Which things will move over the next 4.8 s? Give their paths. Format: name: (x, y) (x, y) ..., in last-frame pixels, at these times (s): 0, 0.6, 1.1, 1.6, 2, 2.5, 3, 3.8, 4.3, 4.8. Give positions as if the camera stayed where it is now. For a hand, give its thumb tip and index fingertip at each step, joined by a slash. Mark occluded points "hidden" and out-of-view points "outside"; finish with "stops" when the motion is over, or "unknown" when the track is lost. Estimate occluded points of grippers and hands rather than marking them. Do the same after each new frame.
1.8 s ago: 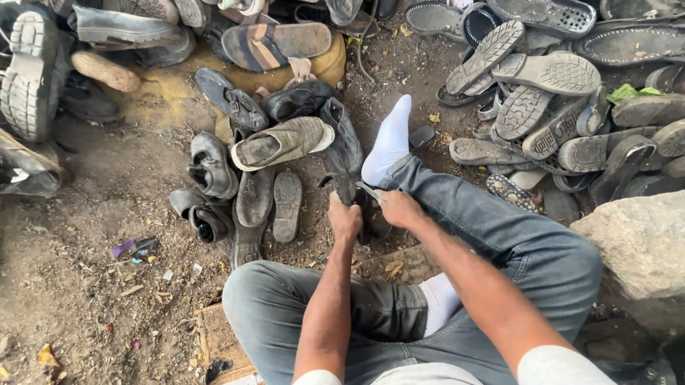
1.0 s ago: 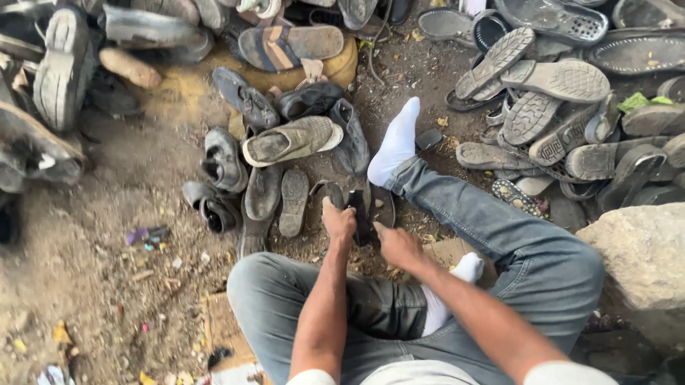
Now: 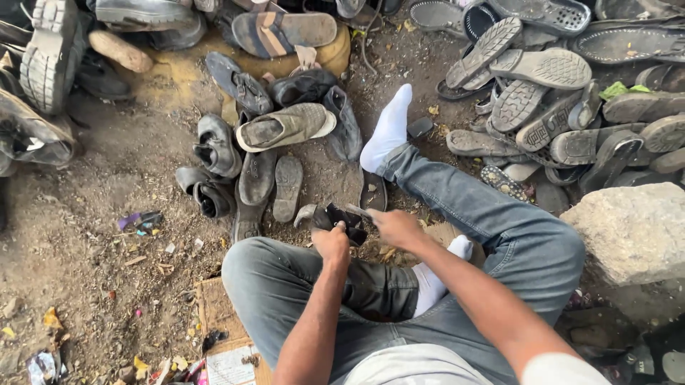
blue-handled knife: (361, 212) (398, 214) (391, 207) (390, 170) (383, 172) (656, 118) (397, 197) (397, 199) (396, 205) (385, 202)
dark stitched shoe sole: (374, 191) (374, 191) (374, 191) (374, 191) (355, 194) (637, 41) hidden hidden hidden hidden
black shoe upper: (337, 219) (319, 185) (321, 180) hidden hidden hidden hidden hidden hidden hidden
small worn gray shoe: (287, 188) (287, 188) (287, 188) (287, 188) (288, 177) (328, 184) (333, 181) (360, 177) (359, 186) (355, 188)
left hand: (343, 221)/(328, 214) (338, 197)/(318, 194) (331, 195)/(324, 196) (220, 187)/(222, 183) (293, 189)/(280, 187) (303, 176)/(310, 188) (328, 198)/(326, 198) (364, 196)/(361, 189) (369, 211)/(361, 188) (361, 208)/(359, 203)
right hand: (379, 222)/(369, 211) (408, 226)/(405, 215) (393, 219)/(395, 211) (375, 182)/(387, 193) (369, 193)/(376, 191) (632, 97)/(618, 108) (403, 213)/(400, 225) (403, 218)/(402, 227) (400, 216)/(401, 225) (394, 216)/(398, 219)

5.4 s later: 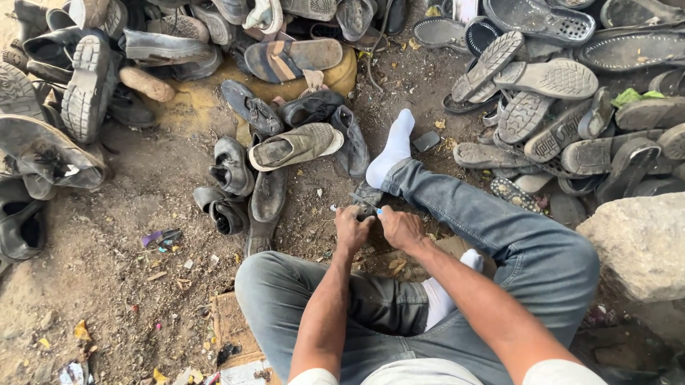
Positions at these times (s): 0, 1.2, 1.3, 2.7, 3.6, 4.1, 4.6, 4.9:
blue-handled knife: (378, 212) (384, 239) (383, 234) (408, 247) (412, 248) (398, 263) (406, 254) (418, 255)
small worn gray shoe: (365, 201) (368, 204) (370, 204) (384, 216) (396, 221) stops
left hand: (373, 218)/(364, 216) (370, 219)/(366, 223) (372, 220)/(368, 223) (401, 230)/(395, 233) (410, 224)/(404, 226) (392, 205)/(389, 207) (380, 227)/(396, 219) (394, 232)/(401, 226)
right hand: (382, 211)/(386, 218) (388, 242)/(393, 250) (386, 240)/(391, 247) (408, 249)/(413, 253) (416, 265)/(418, 264) (396, 262)/(398, 257) (404, 261)/(404, 267) (414, 263)/(415, 270)

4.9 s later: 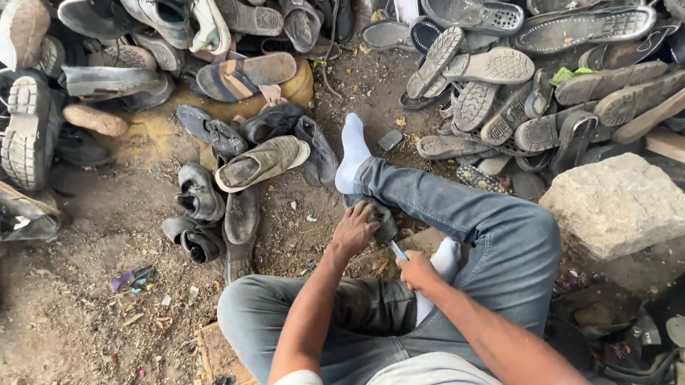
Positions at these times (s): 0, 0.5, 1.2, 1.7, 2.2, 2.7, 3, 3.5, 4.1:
blue-handled knife: (398, 251) (394, 247) (355, 213) (361, 222) (359, 224) (365, 234) (367, 255) (358, 254) (368, 263)
small worn gray shoe: (377, 219) (368, 223) (333, 204) (334, 213) (333, 210) (333, 209) (334, 215) (334, 219) (335, 207)
left hand: (372, 232)/(378, 225) (378, 244)/(368, 227) (345, 205)/(337, 207) (347, 211)/(343, 214) (342, 207)/(340, 213) (339, 205)/(337, 211) (332, 201)/(334, 207) (325, 198)/(330, 206) (359, 224)/(332, 202)
right hand: (396, 259)/(398, 266) (393, 254)/(399, 257) (349, 211)/(354, 213) (361, 229)/(365, 232) (356, 223)/(360, 223) (367, 238)/(371, 239) (369, 260)/(373, 262) stops

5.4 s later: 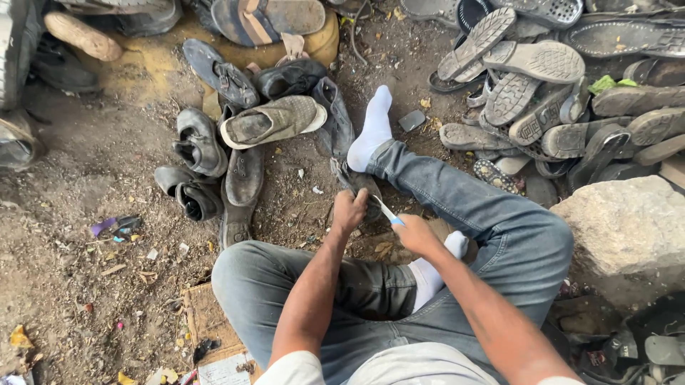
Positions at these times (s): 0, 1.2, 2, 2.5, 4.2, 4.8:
blue-handled knife: (389, 212) (382, 232) (361, 227) hidden (375, 181) (386, 185)
left hand: (365, 188)/(362, 204) (362, 186)/(364, 193) (320, 194)/(297, 183) (346, 185)/(341, 189) outside (239, 137)/(241, 124)
right hand: (393, 222)/(397, 224) (380, 238)/(383, 241) (365, 237)/(363, 218) (366, 189)/(358, 174) (368, 200)/(374, 201) (557, 141)/(552, 145)

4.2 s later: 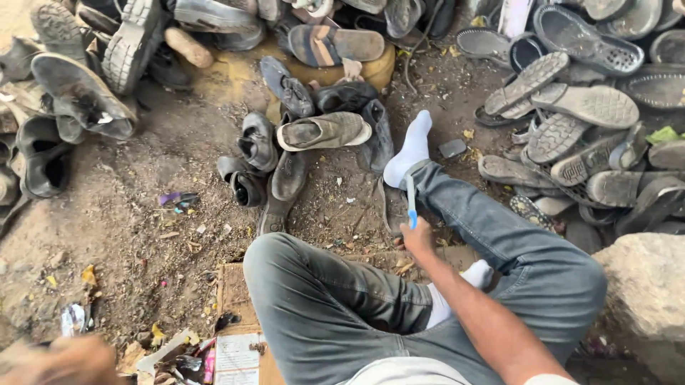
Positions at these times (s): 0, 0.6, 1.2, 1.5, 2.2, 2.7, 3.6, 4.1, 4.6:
blue-handled knife: (411, 203) (421, 209) (431, 216) (411, 215) hidden hidden (679, 234) (547, 226) (433, 219)
olive sneaker with white sole: (324, 132) (327, 131) (326, 134) (326, 134) (347, 162) (355, 181) (359, 201) (361, 197) (386, 195)
thin gray insole: hidden hidden (218, 179) (25, 324) (55, 295) stops
left hand: (39, 317)/(30, 315) (294, 144)/(297, 133) (176, 199)/(169, 184) (189, 248)/(176, 240) (353, 188)/(350, 182) (356, 207)/(354, 206) (358, 222)/(360, 216) (361, 215)/(362, 209) (384, 200)/(380, 211)
right hand: (401, 220)/(407, 223) (606, 188)/(601, 192) (419, 236)/(419, 240) (408, 229)/(403, 236) (634, 238)/(646, 234) (668, 258)/(678, 250) (671, 245)/(679, 240) outside (447, 242)/(449, 229)

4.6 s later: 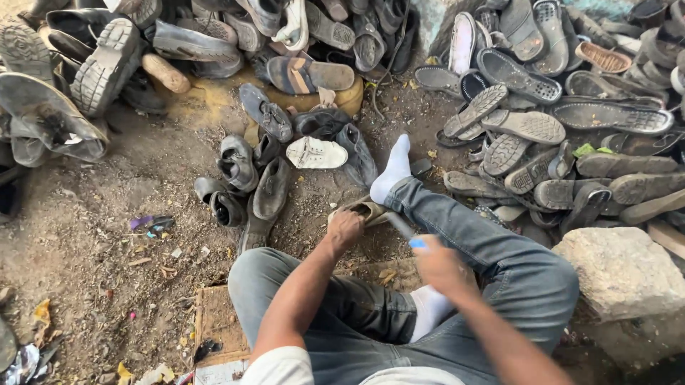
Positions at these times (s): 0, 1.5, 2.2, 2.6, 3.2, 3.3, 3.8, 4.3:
blue-handled knife: (407, 232) (387, 245) (368, 220) (361, 218) (390, 249) (391, 247) (404, 234) (407, 227)
olive sneaker with white sole: (362, 213) (366, 211) (370, 212) (371, 212) (365, 214) (365, 215) (376, 228) (374, 232)
left hand: (360, 219)/(356, 230) (356, 208)/(359, 211) (365, 223)/(369, 221) (364, 216)/(363, 218) (342, 241)/(347, 229) (341, 230)/(352, 224) (363, 271)/(361, 265) (377, 282)/(376, 273)
right hand: (422, 253)/(422, 241) (395, 265)/(394, 266) (372, 239)/(368, 243) (365, 241)/(363, 247) (391, 263)/(387, 263) (393, 265)/(388, 264) (405, 251)/(400, 248) (408, 247)/(403, 244)

